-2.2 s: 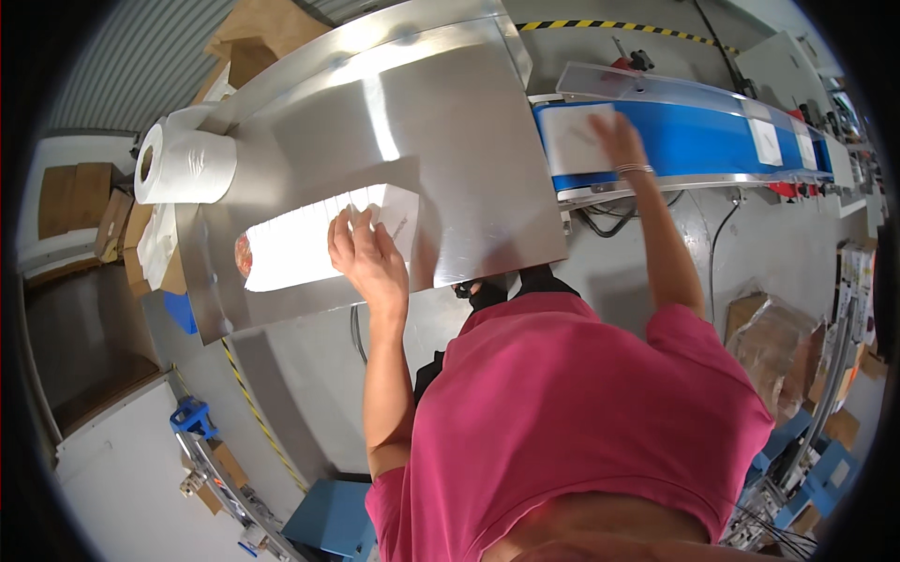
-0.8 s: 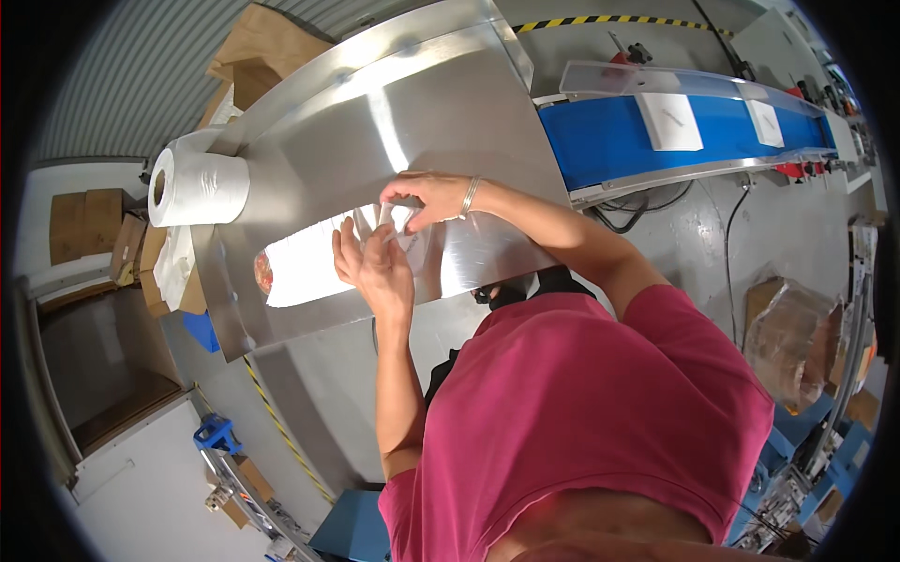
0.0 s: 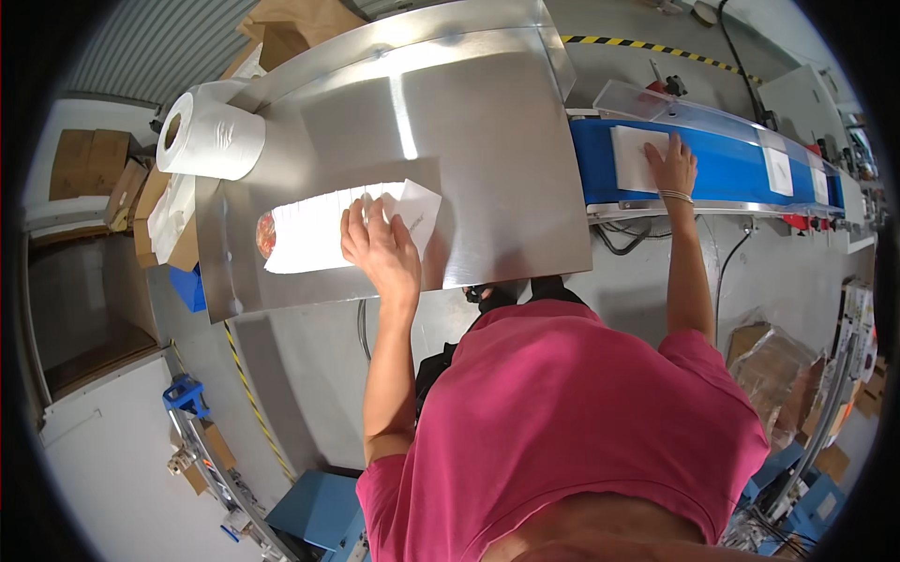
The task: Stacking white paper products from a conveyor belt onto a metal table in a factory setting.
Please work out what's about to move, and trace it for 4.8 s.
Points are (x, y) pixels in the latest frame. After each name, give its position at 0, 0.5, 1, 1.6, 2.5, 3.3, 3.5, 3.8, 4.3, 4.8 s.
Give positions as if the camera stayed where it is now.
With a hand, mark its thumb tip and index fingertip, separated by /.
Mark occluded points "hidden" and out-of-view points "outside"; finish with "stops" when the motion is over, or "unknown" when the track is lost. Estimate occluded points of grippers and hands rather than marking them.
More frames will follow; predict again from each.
white napkin bundle: (640, 157) (782, 180) (782, 180) (782, 180) (782, 180) hidden hidden hidden hidden hidden
white napkin bundle: hidden (413, 216) (457, 212) (819, 186) (819, 186) (819, 186) (819, 186) (819, 186) hidden hidden
white napkin bundle: hidden hidden hidden hidden hidden (364, 236) (398, 229) (562, 161) (802, 173) (802, 173)
white napkin bundle: hidden hidden hidden hidden hidden hidden hidden hidden (383, 228) (482, 185)
left hand: (394, 222)/(383, 204) (396, 225)/(388, 204) (395, 223)/(383, 214) (380, 232)/(377, 212) (369, 229)/(364, 210) (379, 233)/(376, 215) (377, 221)/(365, 218) (347, 232)/(338, 214) (355, 237)/(349, 217) (343, 232)/(328, 212)
right hand: (645, 143)/(662, 134) (436, 202)/(420, 174) (460, 200)/(455, 176) (514, 165)/(513, 132) (570, 135)/(581, 113) (402, 220)/(384, 192) (422, 219)/(411, 190) (564, 147)/(570, 151) (467, 185)/(451, 152) (503, 163)/(508, 166)

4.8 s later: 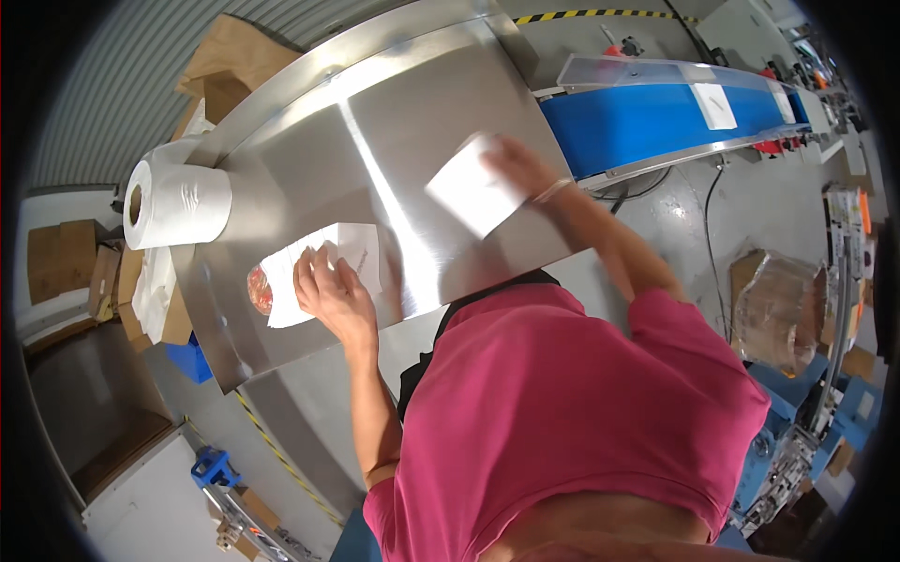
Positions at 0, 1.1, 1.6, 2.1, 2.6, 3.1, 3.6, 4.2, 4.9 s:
short row of white napkins: (321, 270) (321, 270) (321, 270) (321, 270) (321, 270) (321, 270) (305, 267) (366, 239) (497, 195)
white napkin bundle: (478, 185) (713, 115) (713, 115) (713, 115) (713, 115) hidden hidden hidden hidden
white napkin bundle: hidden (452, 195) (734, 126) (734, 126) (734, 126) (734, 126) (734, 126) (734, 126) hidden
white napkin bundle: hidden hidden hidden (367, 240) (579, 129) (733, 112) stops
white napkin bundle: hidden hidden hidden hidden hidden (352, 259) (343, 258) (602, 132) (809, 117)
left hand: (342, 264)/(323, 247) (341, 264)/(326, 247) (338, 264)/(327, 247) (345, 259)/(333, 248) (325, 267)/(313, 251) (329, 268)/(323, 250) (335, 266)/(314, 254) (361, 247)/(326, 244) (512, 212)/(512, 181)
right hand: (488, 159)/(493, 161) (506, 143)/(510, 146) (513, 126)/(515, 100) (370, 241)/(348, 223) (584, 113)/(589, 100) (369, 235)/(343, 211) (358, 248)/(339, 228) (594, 115)/(601, 112) (568, 168)/(558, 145)

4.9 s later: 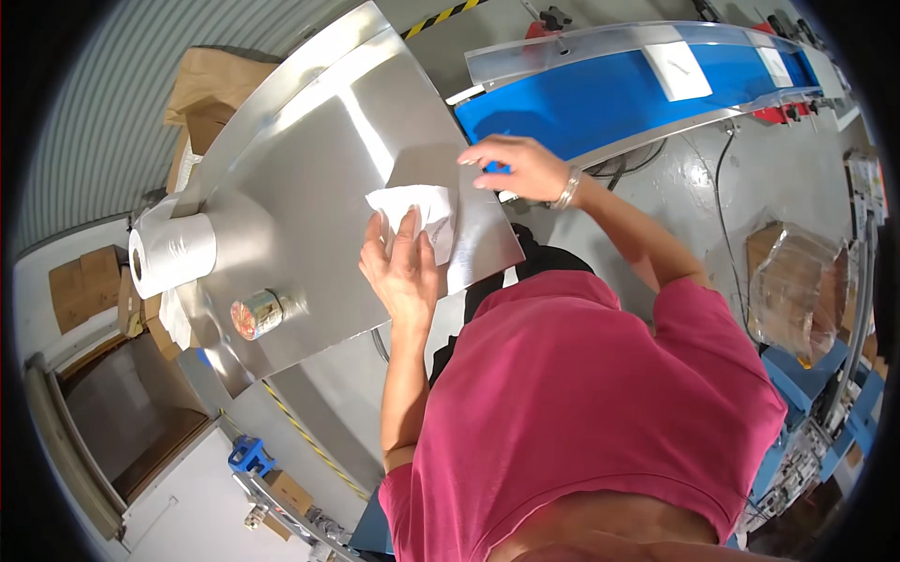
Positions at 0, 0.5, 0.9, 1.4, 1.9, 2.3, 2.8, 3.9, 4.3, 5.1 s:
short row of white napkins: (413, 219) (408, 219) (402, 218) (406, 218) (403, 222) (384, 222) (377, 228) (342, 223) (418, 202) (690, 129)
white napkin bundle: hidden (442, 222) (439, 221) (456, 223) (607, 96) (684, 79) (684, 79) (684, 79) hidden hidden
white napkin bundle: hidden hidden hidden hidden hidden (420, 227) (535, 130) (741, 73) (741, 73) hidden
white napkin bundle: hidden hidden hidden hidden hidden hidden hidden (397, 227) (593, 93) (802, 104)
left hand: (421, 239)/(412, 212) (420, 237)/(421, 214) (418, 239)/(418, 211) (423, 236)/(418, 213) (409, 237)/(399, 211) (410, 237)/(405, 213) (394, 238)/(378, 217) (394, 228)/(369, 213) (385, 228)/(370, 215) (521, 137)/(518, 131)
right hand: (484, 178)/(469, 156) (447, 205)/(428, 182) (443, 205)/(428, 186) (462, 203)/(445, 189) (579, 86)/(590, 63) (439, 199)/(418, 175) (550, 103)/(556, 103) (427, 207)/(409, 185) (589, 73)/(598, 65) (562, 103)/(562, 103)

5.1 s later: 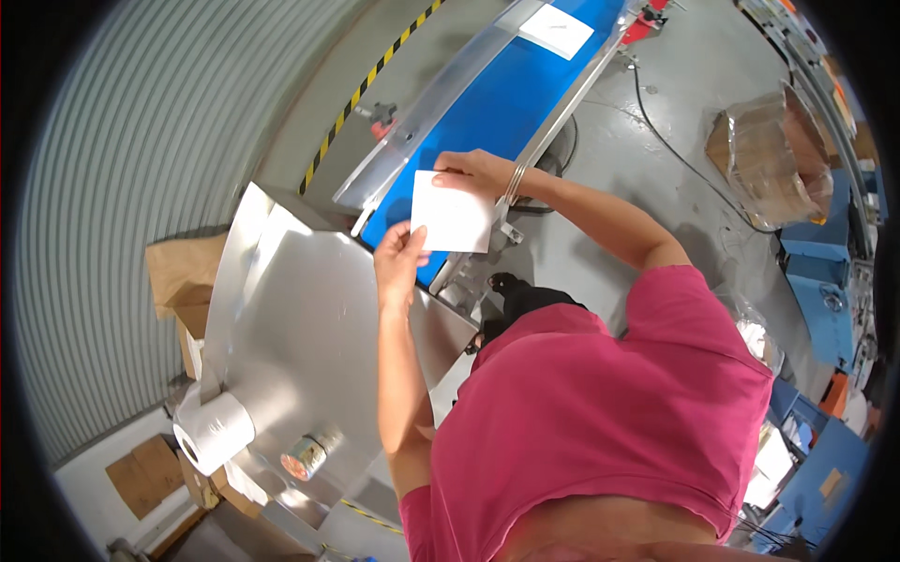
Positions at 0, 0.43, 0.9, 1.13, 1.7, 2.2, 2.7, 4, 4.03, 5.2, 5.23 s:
short row of white napkins: (451, 212) (667, 121) (667, 121) (667, 121) hidden hidden hidden hidden hidden hidden hidden
long row of white napkins: hidden hidden (772, 448) (772, 448) (772, 448) (772, 448) (772, 448) (762, 424) stops
left hand: (422, 232)/(419, 226) (430, 277)/(430, 273) (442, 318)/(441, 311) (444, 315)/(442, 314) (431, 270)/(430, 267) (696, 385)/(705, 376) (697, 443)/(702, 438) (742, 401)/(739, 385) (748, 397)/(742, 382) (763, 403)/(749, 383) (763, 405)/(750, 385)
right hand: (438, 181)/(441, 176) (536, 66)/(548, 57) (510, 294)/(510, 298) (480, 361)/(482, 358) (558, 407)/(557, 405) (595, 449)/(595, 449) (698, 482)/(699, 479) (771, 458)/(776, 453) (776, 456)/(780, 450) (782, 444)/(781, 442) (782, 443)/(779, 442)

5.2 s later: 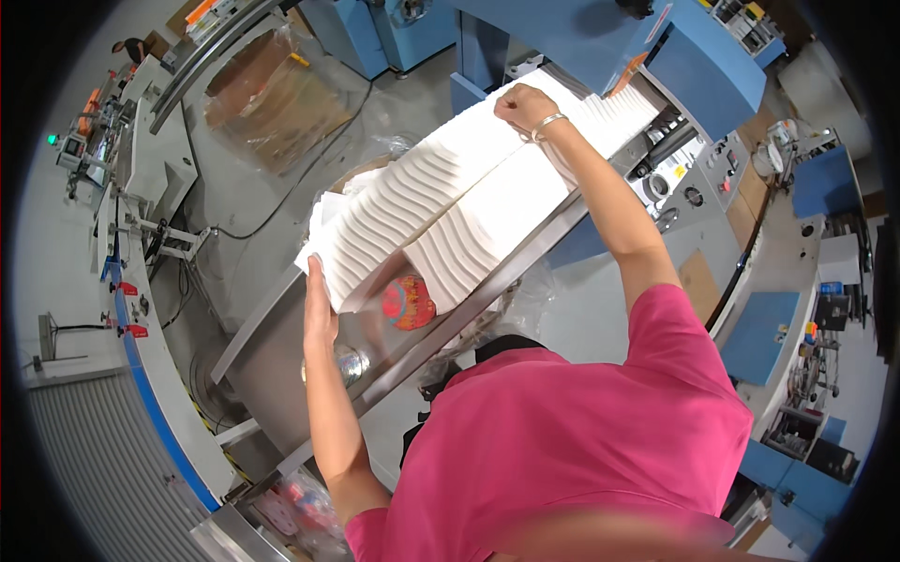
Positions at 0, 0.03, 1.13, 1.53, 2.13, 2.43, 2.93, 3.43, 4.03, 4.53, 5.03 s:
long row of white napkins: (411, 194) (410, 195) (275, 336) (295, 323) (307, 307) (302, 300) (314, 301) (279, 343) (262, 395) (252, 419) outside
yellow-topped tin can: (345, 365) (345, 365) (345, 365) (345, 365) (324, 364) (317, 338) (450, 154) (460, 156) (460, 156) (460, 156) hidden
left hand: (307, 260)/(324, 257) (308, 259)/(327, 256) (232, 361)/(239, 350) (246, 347)/(247, 335) (248, 350)/(246, 338) (246, 354)/(246, 343) (247, 358)/(244, 349) (249, 358)/(244, 351) (263, 395)/(261, 378) (256, 424)/(242, 410) (264, 560)/(261, 559)
right hand: (501, 108)/(501, 112) (499, 110)/(502, 115) (319, 269)/(341, 258) (354, 233)/(387, 229) (321, 385)/(306, 343) (328, 361)/(302, 326) (424, 169)/(437, 146) (328, 275)/(356, 238) (328, 314)/(334, 297) (311, 314)/(305, 290) (211, 491)/(200, 478)

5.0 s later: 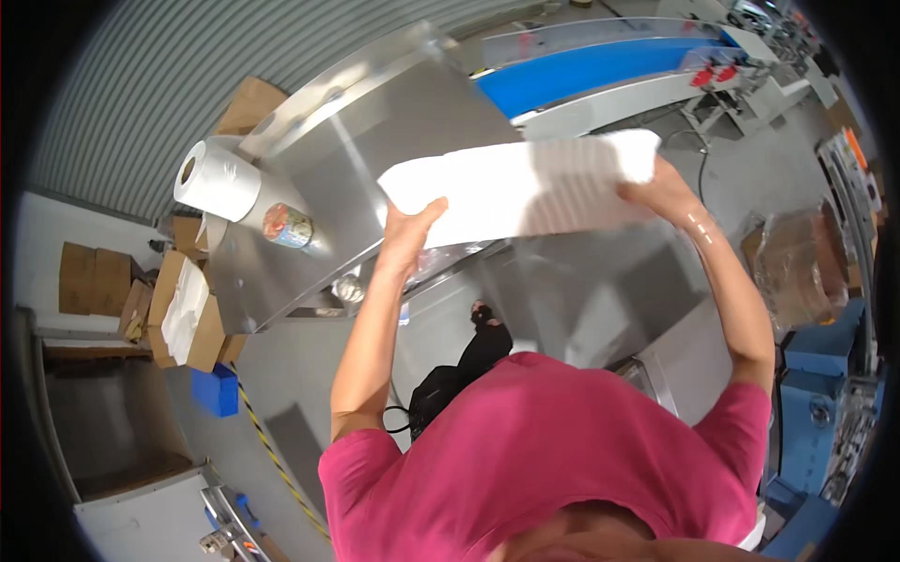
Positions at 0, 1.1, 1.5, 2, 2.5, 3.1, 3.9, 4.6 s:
long row of white napkins: (520, 187) (403, 109) stops
white napkin bundle: hidden (475, 90) (483, 75) (532, 80) (598, 41) (598, 41) (598, 41) hidden
white napkin bundle: hidden hidden hidden hidden (480, 99) (581, 51) stops
white napkin bundle: hidden hidden hidden hidden hidden hidden (455, 136) (510, 100)
left hand: (444, 203)/(426, 180) (484, 134)/(454, 115) (476, 141)/(465, 122) (468, 141)/(456, 124) (468, 139)/(450, 127) (457, 150)/(451, 130) (449, 152)/(444, 136) (442, 153)/(438, 138)
right hand: (623, 190)/(621, 156) (480, 125)/(471, 131) (483, 119)/(467, 104) (534, 79)/(547, 79) (485, 127)/(474, 120) (493, 118)/(476, 100) (477, 123)/(458, 107) (521, 88)/(520, 88)

